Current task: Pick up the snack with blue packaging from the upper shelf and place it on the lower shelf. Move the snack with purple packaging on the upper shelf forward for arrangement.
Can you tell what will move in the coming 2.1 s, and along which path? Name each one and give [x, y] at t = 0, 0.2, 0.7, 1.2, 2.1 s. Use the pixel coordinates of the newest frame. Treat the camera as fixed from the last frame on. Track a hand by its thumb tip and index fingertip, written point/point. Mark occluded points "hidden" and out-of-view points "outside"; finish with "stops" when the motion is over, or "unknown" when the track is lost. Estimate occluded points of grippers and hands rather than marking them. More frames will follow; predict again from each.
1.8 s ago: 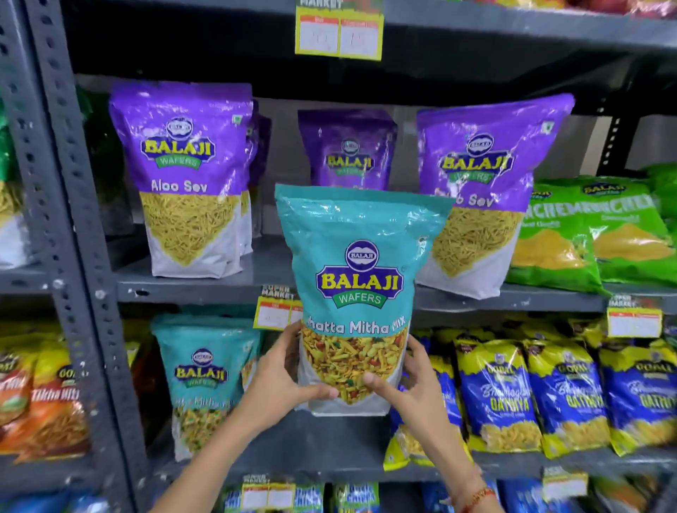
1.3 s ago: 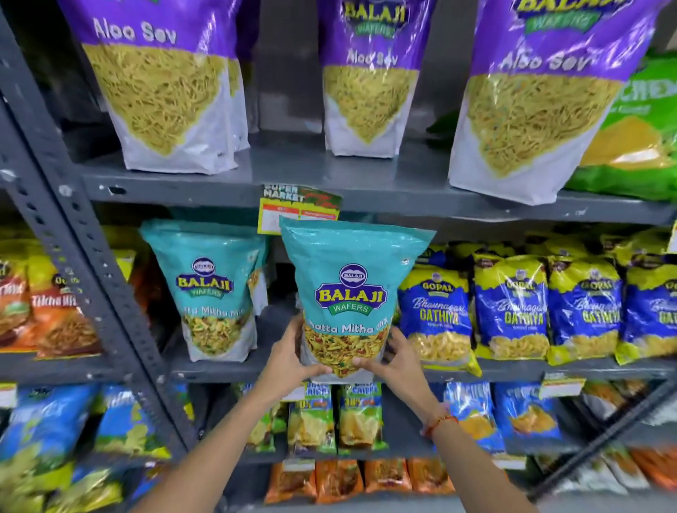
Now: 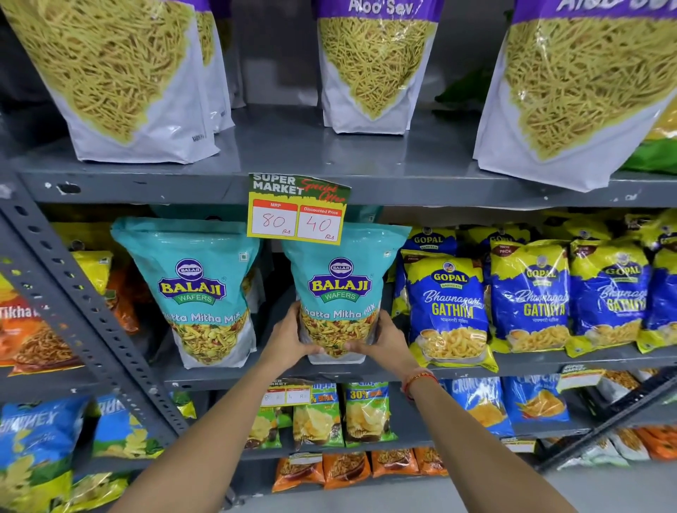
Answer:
purple Balaji Aloo Sev pouch: [582, 53] [582, 53] [582, 53] [580, 24] [378, 21]
left hand: [328, 350]/[305, 300] [324, 339]/[297, 306] [456, 174]/[456, 143] [554, 127]/[516, 92] [376, 125]/[336, 84]
right hand: [345, 344]/[365, 315] [351, 322]/[373, 296] [525, 163]/[552, 139] [581, 130]/[675, 55] [396, 114]/[423, 47]

